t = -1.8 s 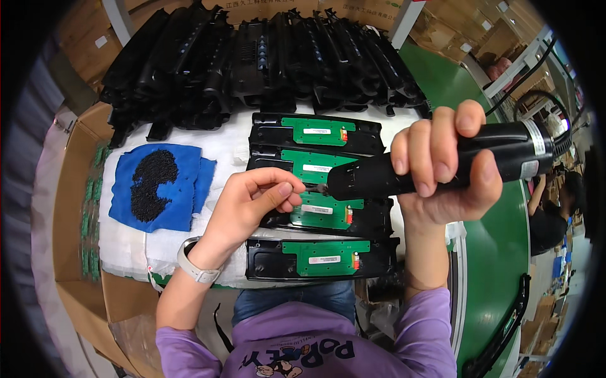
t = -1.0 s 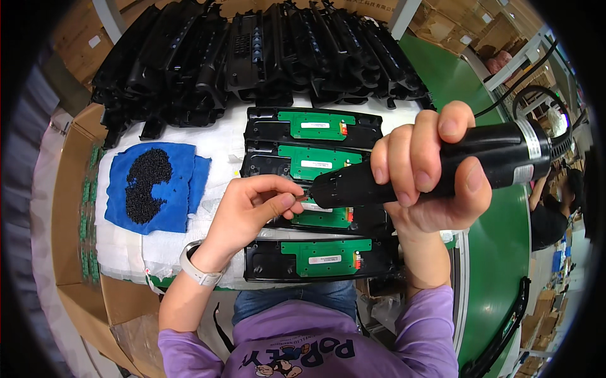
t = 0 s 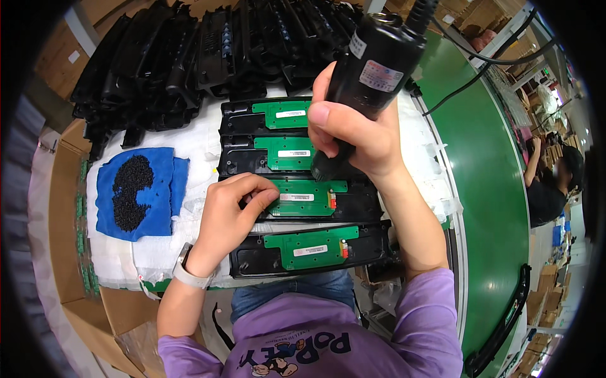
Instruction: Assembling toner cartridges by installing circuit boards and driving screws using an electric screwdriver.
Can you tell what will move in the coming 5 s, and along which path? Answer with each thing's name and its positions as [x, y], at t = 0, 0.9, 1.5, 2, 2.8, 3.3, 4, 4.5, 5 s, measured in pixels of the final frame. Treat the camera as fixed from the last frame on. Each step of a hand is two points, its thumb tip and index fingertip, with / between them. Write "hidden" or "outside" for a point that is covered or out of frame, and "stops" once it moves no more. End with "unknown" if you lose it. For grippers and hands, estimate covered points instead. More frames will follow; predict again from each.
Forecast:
black electric screwdriver: [362, 93] [401, 124] [387, 123] [396, 109] [382, 109] [431, 149] [407, 150] [385, 147] [368, 156]
left hand: [271, 193]/[270, 191] [275, 196]/[275, 192] [281, 208]/[277, 192] [128, 196]/[120, 195] [159, 170]/[159, 173] [277, 191]/[282, 185] [279, 202]/[282, 195] [272, 193]/[274, 189] [270, 191]/[277, 184]
right hand: [317, 109]/[324, 106] [428, 92]/[404, 70] [413, 86]/[385, 70] [342, 132]/[341, 112] [322, 145]/[333, 127] [499, 138]/[468, 96] [474, 127]/[435, 92] [334, 180]/[329, 138] [299, 198]/[311, 161]

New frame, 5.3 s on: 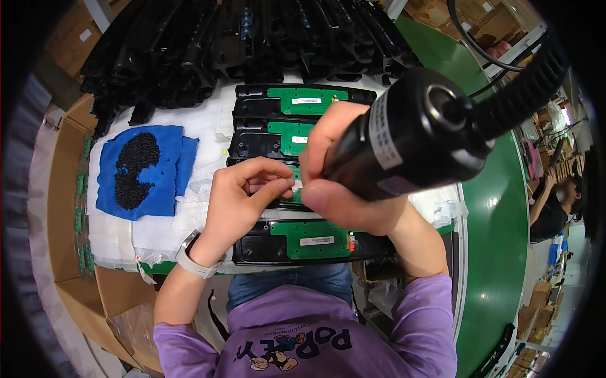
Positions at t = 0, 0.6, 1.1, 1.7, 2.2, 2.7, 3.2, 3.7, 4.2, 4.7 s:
black electric screwdriver: [393, 146] [422, 136] [416, 138] [441, 136] [425, 146] [449, 143] [433, 146] [463, 120] [453, 113] [438, 110]
left hand: [284, 182]/[289, 173] [291, 196]/[294, 186] [295, 208]/[297, 197] [282, 180]/[286, 177] [285, 182]/[286, 178] [282, 178]/[290, 172] [293, 195]/[300, 185] [203, 159]/[191, 137] [131, 177]/[126, 178] [174, 158]/[173, 160]
right hand: [304, 188]/[321, 151] [478, 118]/[449, 84] [447, 118]/[418, 88] [393, 160]/[383, 122] [354, 181]/[367, 154] [443, 149]/[412, 114] [472, 129]/[449, 98] [450, 113]/[431, 93] [418, 110]/[410, 101] [392, 125]/[399, 117]

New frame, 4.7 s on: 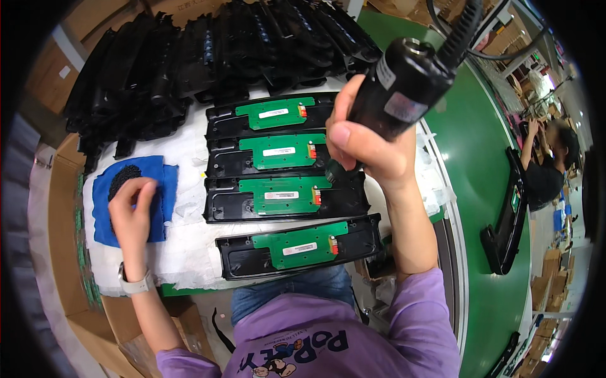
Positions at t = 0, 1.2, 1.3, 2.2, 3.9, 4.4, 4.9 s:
black electric screwdriver: [386, 104] [361, 137] [352, 136] [195, 175] [319, 120] [247, 101] [177, 115]
left hand: [150, 184]/[150, 185] [266, 211]/[266, 205] [267, 215]/[266, 207] [248, 194]/[245, 193] [244, 198]/[241, 192] [222, 180]/[221, 174] [218, 187]/[212, 175]
right hand: [335, 129]/[346, 118] [419, 91]/[384, 69] [407, 84]/[374, 66] [250, 185]/[254, 140] [380, 79]/[340, 57] [278, 56]/[253, 57] unknown

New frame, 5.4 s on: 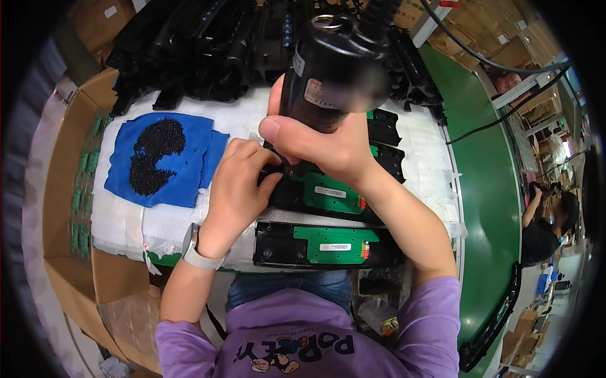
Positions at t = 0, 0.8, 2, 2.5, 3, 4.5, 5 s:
black electric screwdriver: [324, 90] [455, 160] [450, 179] stops
black panel with green board fitted: [327, 194] [336, 195] [344, 147] [343, 107] [361, 109] stops
black panel with green board fitted: [383, 159] [383, 159] [367, 173] [358, 128] hidden hidden hidden
black panel with green board fitted: [331, 246] [331, 246] [331, 246] [331, 246] [346, 245] hidden [333, 152]
black plastic button panel: hidden hidden hidden hidden hidden [356, 153] [328, 205]
black plastic button panel: hidden hidden hidden hidden hidden [348, 165] [322, 214]
black plastic button panel: hidden hidden hidden hidden hidden [344, 174] [324, 226]
left hand: [275, 174]/[274, 162] [265, 205]/[278, 164] [278, 158]/[254, 115] [296, 113]/[269, 76] [336, 271]/[369, 226] [294, 186]/[295, 177] [278, 228]/[293, 223]
right hand: [267, 122]/[282, 120] [436, 150]/[444, 144] [380, 175]/[402, 139] [385, 120]/[397, 100] [367, 63]/[383, 38] [408, 224]/[412, 222] [377, 245]/[386, 220]

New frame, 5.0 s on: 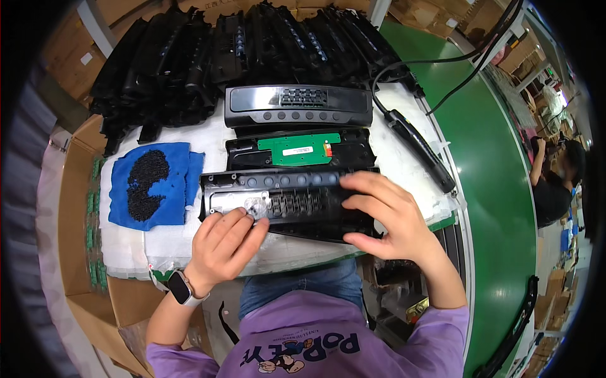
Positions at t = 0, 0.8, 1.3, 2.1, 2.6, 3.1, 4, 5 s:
black plastic button panel: [292, 201] [286, 202] [311, 118] [324, 34] hidden hidden hidden hidden
black plastic button panel: [292, 212] [290, 213] [313, 187] stops
black plastic button panel: [295, 223] [306, 244] [306, 238] [312, 235] stops
clear plastic tray of circuit boards: hidden hidden hidden [94, 235] [94, 235] [98, 235] [92, 328] [88, 290]
left hand: [250, 231]/[261, 225] [261, 265]/[261, 269] [278, 269]/[279, 254] [259, 264]/[251, 236] [130, 284]/[120, 279] [134, 284]/[131, 283] [100, 342]/[98, 340] [104, 247]/[96, 247]
right hand: [352, 234]/[354, 206] [342, 205]/[341, 186] [369, 150]/[375, 127] [330, 32]/[345, 26] [248, 111]/[239, 92] [208, 277]/[187, 261] [197, 275]/[181, 261] [181, 260]/[177, 254]

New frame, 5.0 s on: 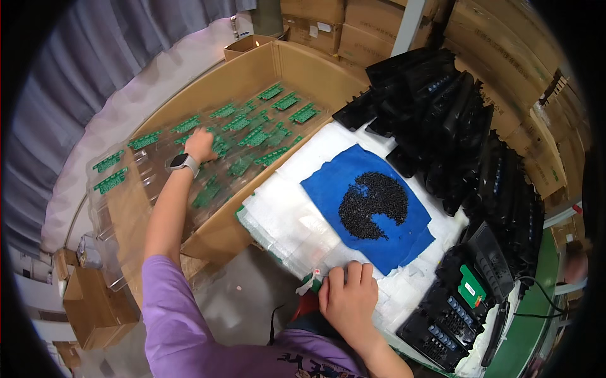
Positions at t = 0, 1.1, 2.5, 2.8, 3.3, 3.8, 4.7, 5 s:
green circuit board: hidden [408, 261] [450, 316] [449, 316] [457, 317] stops
green circuit board: hidden [412, 262] [451, 286] [452, 289] [474, 316] [434, 351] [434, 342] [435, 343]
left hand: [218, 154]/[208, 143] [404, 303]/[418, 250] [464, 289]/[461, 275] [463, 295]/[460, 275] [465, 348]/[488, 308] [402, 359]/[431, 336] [419, 315]/[433, 309] [382, 208]/[381, 203]
right hand: [331, 282]/[339, 279] [369, 317]/[409, 276] [449, 338]/[463, 328] [448, 338]/[460, 330] [456, 341]/[480, 331] [427, 371]/[437, 362] [426, 359]/[443, 350] [434, 358]/[448, 353]

